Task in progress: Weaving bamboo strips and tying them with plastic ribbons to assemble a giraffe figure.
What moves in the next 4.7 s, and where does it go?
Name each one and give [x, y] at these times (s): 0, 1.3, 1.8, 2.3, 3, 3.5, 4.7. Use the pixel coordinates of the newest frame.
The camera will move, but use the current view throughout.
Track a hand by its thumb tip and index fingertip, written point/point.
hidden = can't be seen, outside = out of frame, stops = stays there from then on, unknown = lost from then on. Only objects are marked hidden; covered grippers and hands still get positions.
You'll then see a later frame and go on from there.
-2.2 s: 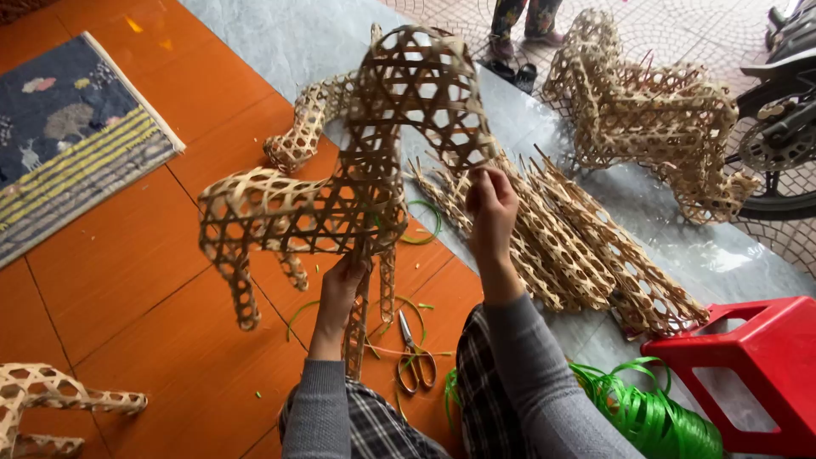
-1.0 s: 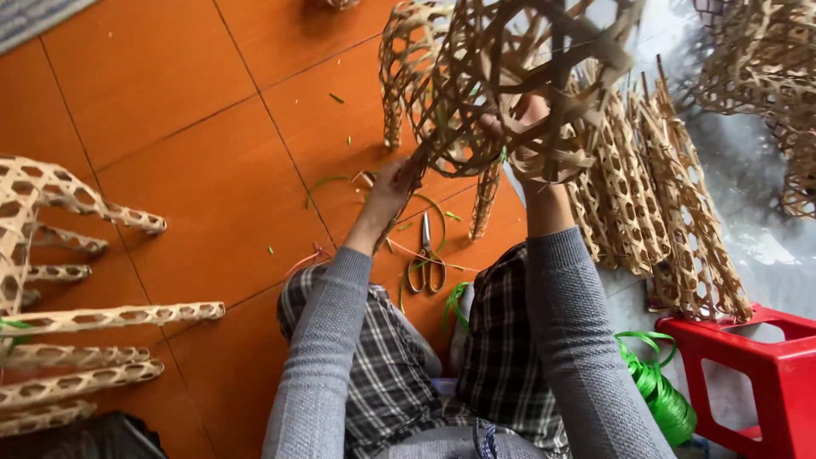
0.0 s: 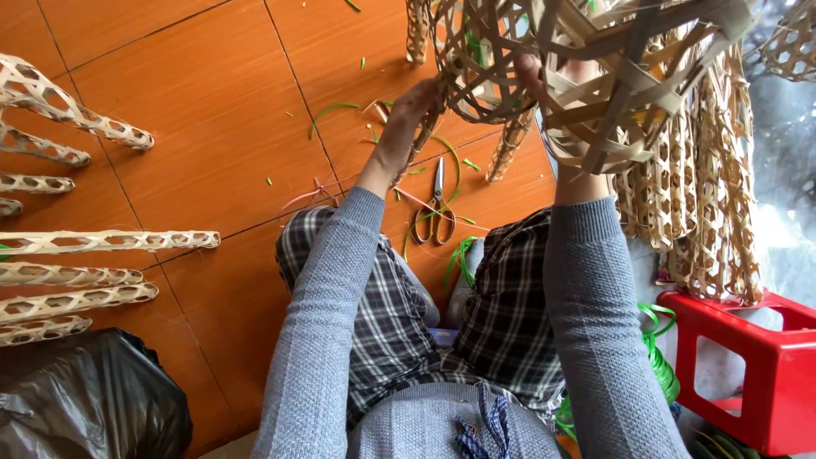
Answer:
woven bamboo giraffe figure: [523, 54] outside outside [488, 9] [491, 2] [492, 14] [499, 39]
left hand: [435, 84]/[454, 96] [465, 93]/[466, 82] [430, 54]/[441, 95] [405, 46]/[414, 96] [410, 41]/[418, 96] [417, 55]/[424, 105] [416, 66]/[425, 109]
right hand: [567, 24]/[541, 53] [554, 35]/outside [551, 50]/[543, 37] [521, 109]/[577, 23] [481, 118]/[501, 91] [660, 6]/outside outside

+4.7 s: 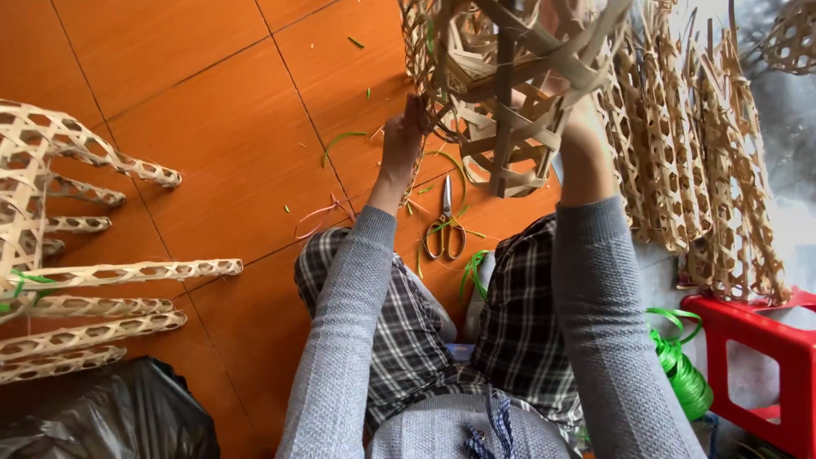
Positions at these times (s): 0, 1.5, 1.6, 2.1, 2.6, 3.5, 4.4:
woven bamboo giraffe figure: [482, 70] outside outside outside outside [441, 22] [438, 16]
short green plastic ribbon strip: [459, 168] [459, 168] [459, 168] [465, 191] [570, 144] [473, 134] [466, 138]
left hand: [412, 97]/[424, 135] [350, 63]/[371, 86] [343, 63]/[361, 47] [320, 81]/[316, 56] [411, 84]/[411, 73] [434, 107]/[436, 98] [449, 102]/[442, 109]
right hand: [591, 1]/outside [516, 103]/[524, 108] [505, 143]/[510, 142] [457, 223]/[458, 225] [547, 66]/[548, 73] [524, 146]/[516, 142] [487, 159]/[472, 146]

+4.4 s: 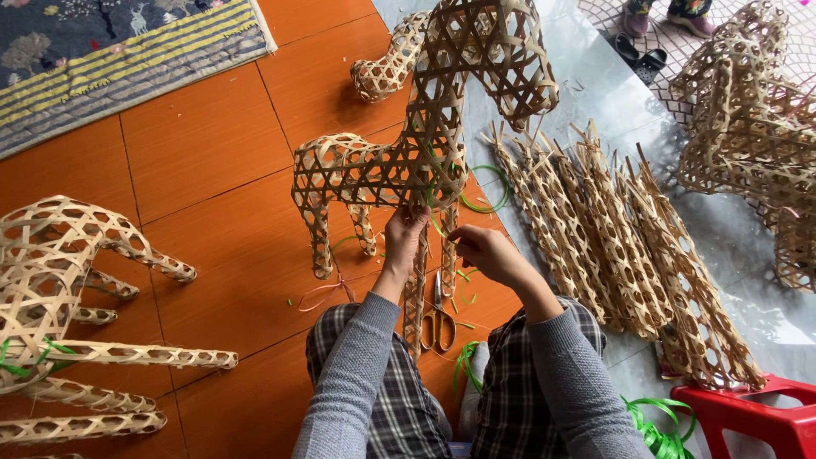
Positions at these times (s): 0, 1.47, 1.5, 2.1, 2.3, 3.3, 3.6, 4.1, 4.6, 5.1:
short green plastic ribbon strip: [440, 229] [455, 192] [455, 192] hidden hidden hidden hidden hidden hidden hidden
left hand: [428, 207]/[423, 214] [417, 207]/[422, 199] [418, 207]/[422, 200] [418, 206]/[423, 201] [420, 216]/[426, 211] [418, 225]/[416, 219] [415, 226]/[412, 223] [423, 225]/[418, 227] [390, 217]/[388, 218] [406, 212]/[413, 212]
right hand: [459, 250]/[447, 240] [471, 225]/[475, 229] [471, 225]/[473, 230] [444, 222]/[441, 225] [440, 225]/[438, 222] [436, 241]/[433, 219] [435, 245]/[431, 223] [431, 243]/[430, 223] [429, 237]/[434, 229] [433, 237]/[440, 230]

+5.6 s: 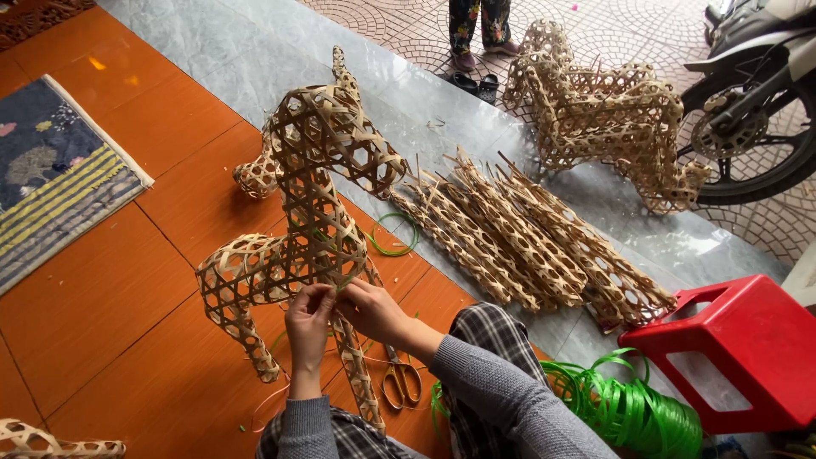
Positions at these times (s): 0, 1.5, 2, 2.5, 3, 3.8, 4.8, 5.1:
short green plastic ribbon strip: [335, 291] [306, 350] [336, 341] [343, 344] [349, 352] [313, 366] [319, 359] [326, 356]
left hand: [332, 293]/[333, 290] [339, 304]/[335, 305] [339, 297]/[340, 299] [335, 294]/[333, 294] [333, 304]/[334, 308] [341, 303]/[346, 312] [342, 310]/[356, 307] [345, 309]/[357, 306]
right hand: [340, 302]/[339, 301] [338, 305]/[348, 302] [341, 298]/[335, 293] [339, 293]/[325, 291] [341, 297]/[344, 296] [342, 291]/[341, 292] [342, 307]/[341, 306] [349, 304]/[347, 304]

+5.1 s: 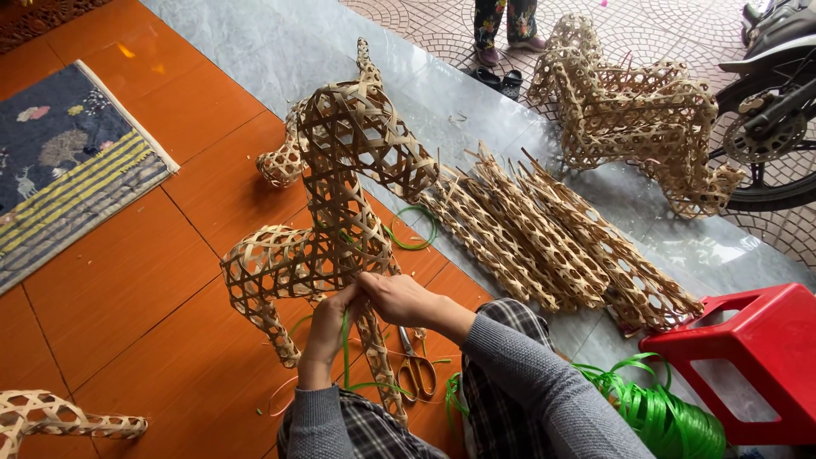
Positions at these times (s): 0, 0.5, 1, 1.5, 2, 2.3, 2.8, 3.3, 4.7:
short green plastic ribbon strip: [345, 344] [386, 310] [379, 314] [393, 240] [389, 269] [364, 277] [356, 279] [347, 284] [368, 310]
left hand: [366, 298]/[377, 296] [356, 295]/[361, 288] [360, 296]/[361, 292] [359, 294]/[358, 293] [362, 297]/[360, 292] [360, 301]/[358, 288] [352, 289]/[354, 284] [343, 284]/[337, 280] [358, 299]/[348, 289]
right hand: [369, 293]/[367, 293] [369, 294]/[371, 295] [371, 296]/[367, 298] [408, 246]/[399, 243] [361, 294]/[343, 277] [361, 292]/[357, 282] [356, 296]/[354, 286] [355, 295]/[357, 295] [355, 292]/[348, 294]

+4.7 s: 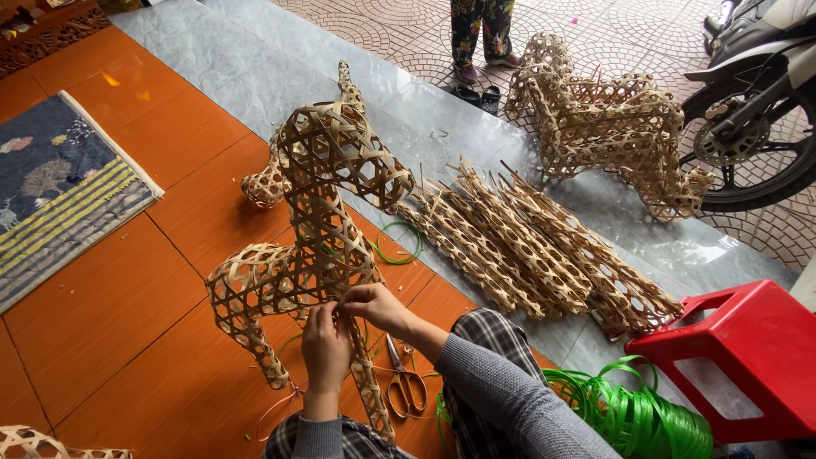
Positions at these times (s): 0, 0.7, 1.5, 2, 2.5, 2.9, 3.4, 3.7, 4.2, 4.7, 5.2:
short green plastic ribbon strip: [357, 325] [347, 315] [347, 314] [352, 332] [351, 345] [345, 343] [337, 305] [330, 304] [334, 309] [337, 316] [332, 315]
left hand: [346, 315]/[337, 306] [337, 316]/[336, 314] [338, 315]/[346, 318] [351, 314]/[345, 327] [350, 314]/[348, 329] [335, 314]/[339, 325] [334, 313]/[331, 323] [338, 311]/[334, 320] [338, 311]/[338, 321] [344, 316]/[349, 317] [337, 316]/[342, 322]
right hand: [343, 308]/[336, 310] [343, 311]/[337, 311] [348, 340]/[355, 345] [357, 361]/[353, 358] [349, 384]/[349, 379] [353, 384]/[337, 374] [365, 378]/[347, 353] [379, 371]/[377, 364] [414, 428]/[420, 425] [406, 422]/[409, 421] [406, 408]/[408, 403]

